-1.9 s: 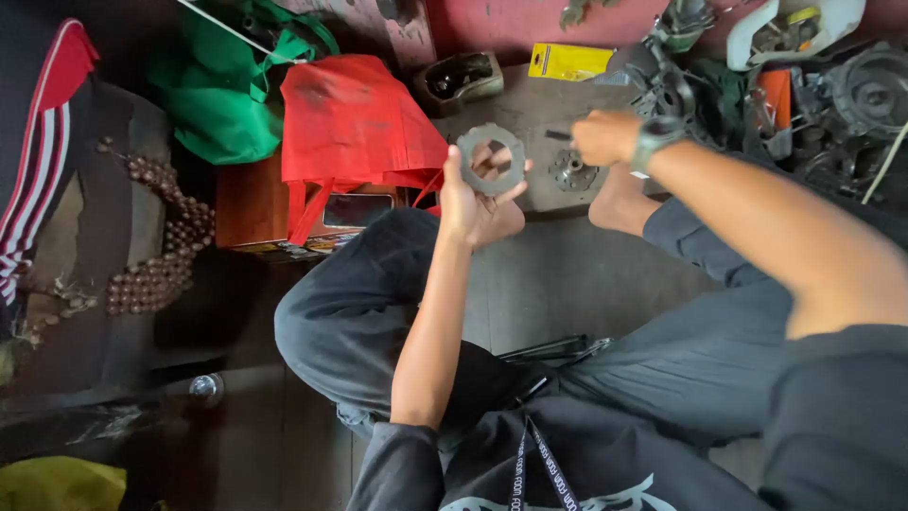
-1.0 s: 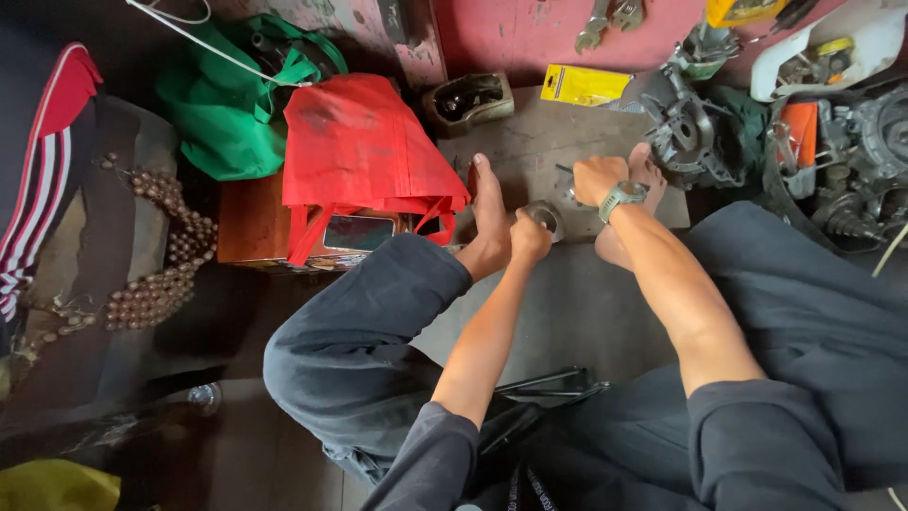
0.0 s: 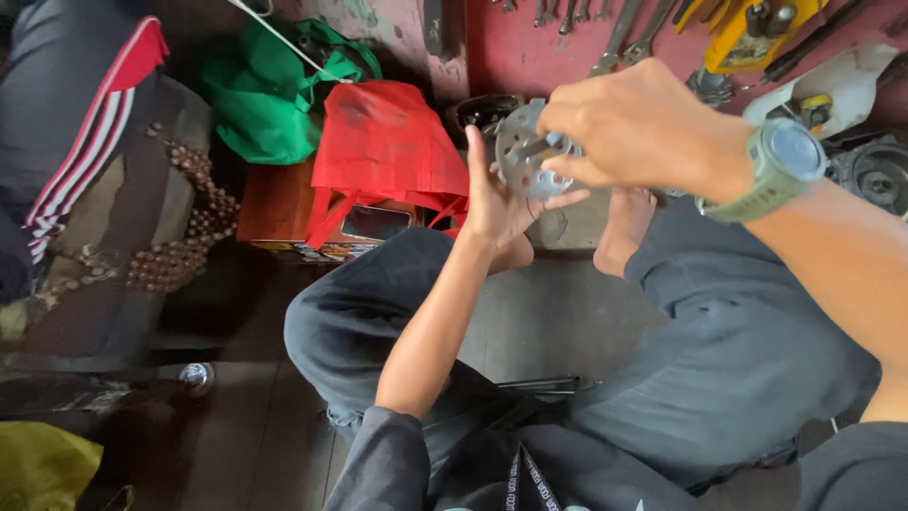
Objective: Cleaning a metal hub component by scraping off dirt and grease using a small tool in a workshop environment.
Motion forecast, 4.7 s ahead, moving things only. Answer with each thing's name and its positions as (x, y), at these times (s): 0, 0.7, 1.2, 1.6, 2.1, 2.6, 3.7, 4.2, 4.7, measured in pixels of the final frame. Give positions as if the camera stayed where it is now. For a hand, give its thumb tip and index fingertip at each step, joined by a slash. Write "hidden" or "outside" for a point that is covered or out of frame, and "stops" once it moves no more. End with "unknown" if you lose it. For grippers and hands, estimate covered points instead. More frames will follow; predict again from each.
perforated metal hub with shaft: (533, 150) (531, 189) (518, 190) (510, 197) (497, 208) (492, 220) (497, 229) stops
long flat scraper tool with blue end: (553, 141) (614, 146) (599, 149) (628, 131) (615, 131) (604, 146) (597, 146) (603, 149) (623, 120)
left hand: (469, 128)/(553, 118) (475, 160)/(555, 131) (490, 188)/(505, 132) (498, 200)/(492, 143) (490, 212)/(483, 154) (484, 225)/(479, 164) (490, 234)/(480, 172) stops
right hand: (554, 159)/(554, 123) (616, 167)/(614, 151) (605, 155)/(593, 129) (593, 165)/(569, 158) (598, 191)/(552, 156) (585, 204)/(543, 168) (566, 209)/(531, 183) (558, 215)/(532, 193) (595, 188)/(554, 155)

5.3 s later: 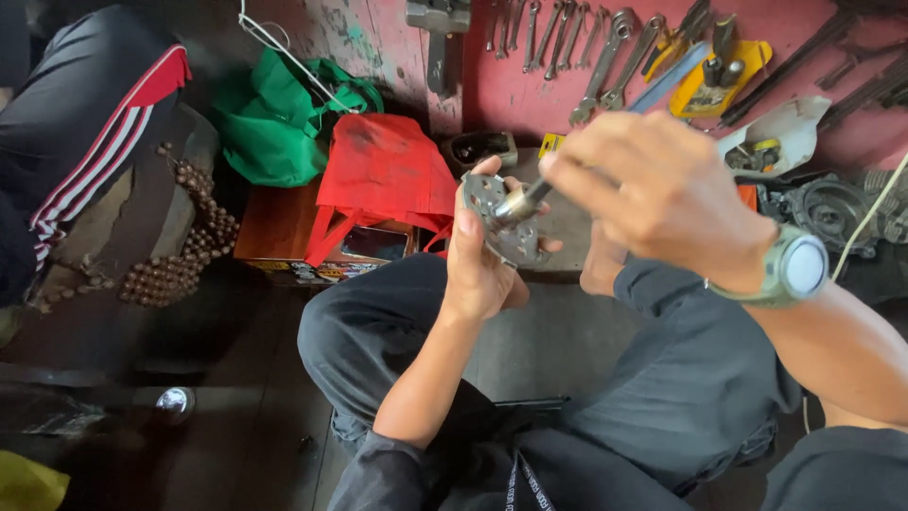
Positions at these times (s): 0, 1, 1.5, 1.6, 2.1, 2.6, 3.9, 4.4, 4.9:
long flat scraper tool with blue end: (617, 125) (619, 120) (613, 124) (626, 114) (613, 127) (603, 139) (597, 144) (623, 123) (610, 128)
left hand: (468, 214)/(493, 160) (447, 206)/(488, 159) (450, 200)/(493, 160) (449, 203)/(489, 161) (450, 200)/(497, 162) (447, 200)/(498, 163) (455, 206)/(497, 168) (441, 198)/(502, 175) (440, 192)/(512, 170)
right hand: (578, 182)/(547, 157) (582, 192)/(548, 159) (575, 193)/(541, 164) (587, 192)/(548, 158) (580, 201)/(544, 172) (569, 208)/(535, 191) (570, 211)/(541, 187) (588, 182)/(556, 158) (582, 199)/(545, 169)

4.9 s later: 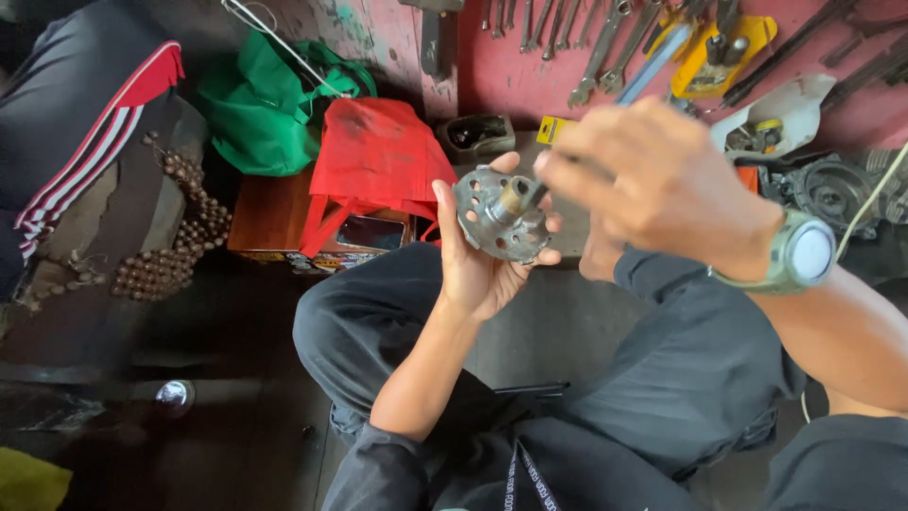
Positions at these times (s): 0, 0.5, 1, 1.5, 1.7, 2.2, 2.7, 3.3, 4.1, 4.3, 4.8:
long flat scraper tool with blue end: (613, 114) (609, 138) (610, 111) (600, 132) (614, 114) (596, 120) (605, 116) (592, 132) (593, 140) (598, 133) (599, 131)
left hand: (436, 181)/(510, 158) (492, 236)/(485, 153) (509, 248)/(480, 163) (511, 254)/(480, 158) (514, 254)/(478, 159) (513, 245)/(470, 145) (527, 257)/(462, 145) (514, 275)/(462, 152) (499, 270)/(463, 151) (506, 263)/(463, 148) (514, 256)/(458, 152)
right hand: (584, 188)/(545, 158) (593, 192)/(554, 175) (592, 160)/(559, 146) (589, 196)/(545, 185) (590, 167)/(556, 154) (580, 190)/(541, 162) (590, 178)/(549, 159) (578, 210)/(533, 177) (566, 202)/(524, 176) stops

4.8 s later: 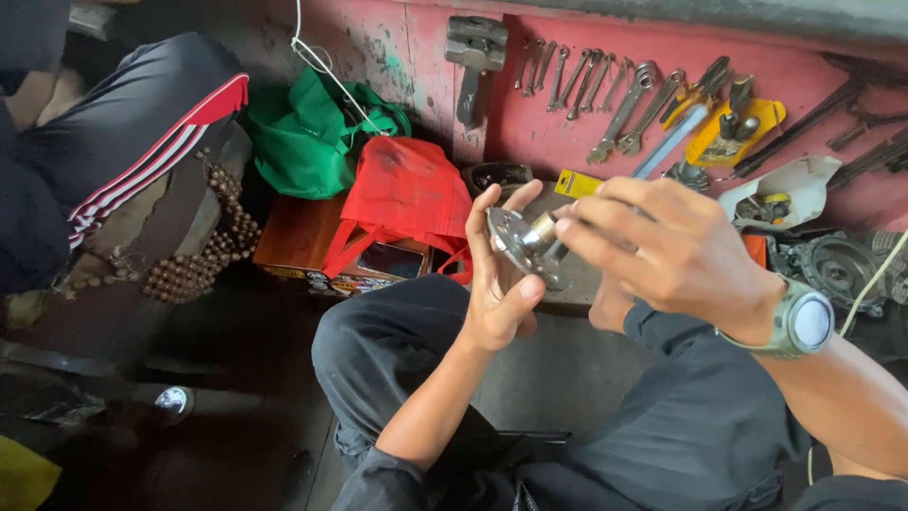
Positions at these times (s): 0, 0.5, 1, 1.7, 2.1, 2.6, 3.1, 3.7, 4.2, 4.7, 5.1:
long flat scraper tool with blue end: (630, 180) (623, 190) (643, 173) (632, 191) (630, 186) (641, 179) (648, 164) (638, 166) (641, 176) (651, 155) (640, 184)
left hand: (541, 288)/(495, 187) (533, 273)/(500, 194) (539, 283)/(501, 191) (546, 282)/(511, 190) (544, 284)/(510, 191) (545, 286)/(507, 192) (538, 284)/(500, 191) (552, 284)/(507, 196) stops
right hand: (595, 242)/(562, 217) (588, 258)/(554, 233) (604, 230)/(574, 209) (585, 262)/(561, 232) (592, 252)/(565, 223) (604, 245)/(576, 217) (619, 235)/(579, 201) (610, 233)/(575, 205) (604, 246)/(575, 220) (622, 225)/(585, 193) (592, 258)/(574, 231)

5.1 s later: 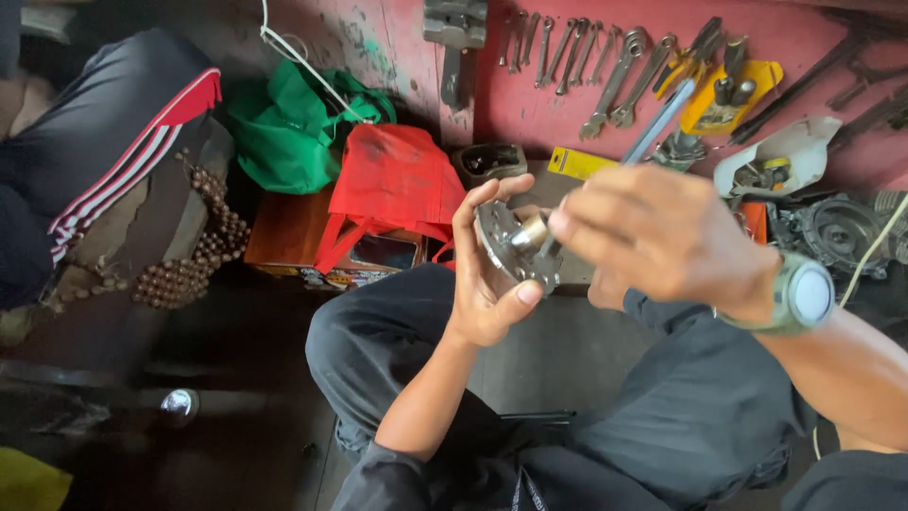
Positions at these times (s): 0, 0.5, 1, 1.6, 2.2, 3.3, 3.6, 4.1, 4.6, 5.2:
perforated metal hub with shaft: (518, 244) (517, 244) (516, 241) (517, 238) (515, 238) (499, 239) stops
long flat scraper tool with blue end: (623, 165) (606, 168) (617, 166) (619, 167) (617, 169) (591, 182) (586, 185) (592, 167) (592, 158) (583, 155)
left hand: (540, 289)/(494, 184) (533, 286)/(490, 182) (530, 278)/(491, 177) (527, 277)/(490, 174) (519, 274)/(485, 167) (517, 272)/(451, 200) (522, 274)/(452, 203) (534, 277)/(470, 181) (541, 290)/(473, 186) (544, 287)/(471, 186)
right hand: (578, 245)/(556, 219) (585, 227)/(546, 205) (591, 223)/(568, 213) (600, 224)/(562, 209) (597, 211)/(560, 206) (568, 204)/(554, 184) (566, 205)/(546, 188) (582, 224)/(538, 200) (596, 212)/(556, 188) (582, 209)/(539, 197)

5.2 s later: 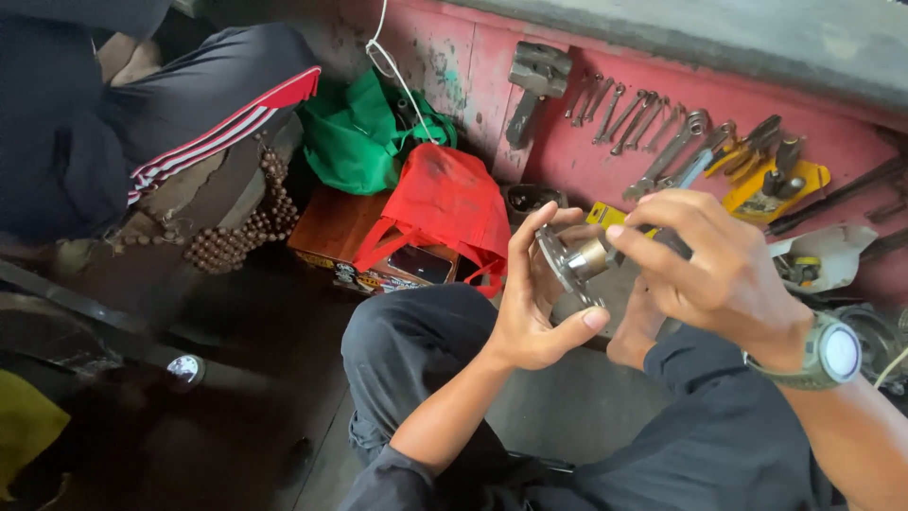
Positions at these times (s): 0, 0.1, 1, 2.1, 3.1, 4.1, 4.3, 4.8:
long flat scraper tool with blue end: (661, 203) (656, 206) (662, 202) (672, 211) (704, 191) (683, 216) (714, 189) (682, 209)
right hand: (647, 254)/(615, 232) (638, 256)/(607, 234) (647, 268)/(613, 239) (635, 287)/(609, 261) (656, 259)/(632, 230) (633, 286)/(615, 265) (657, 247)/(636, 223) (632, 282)/(607, 252)

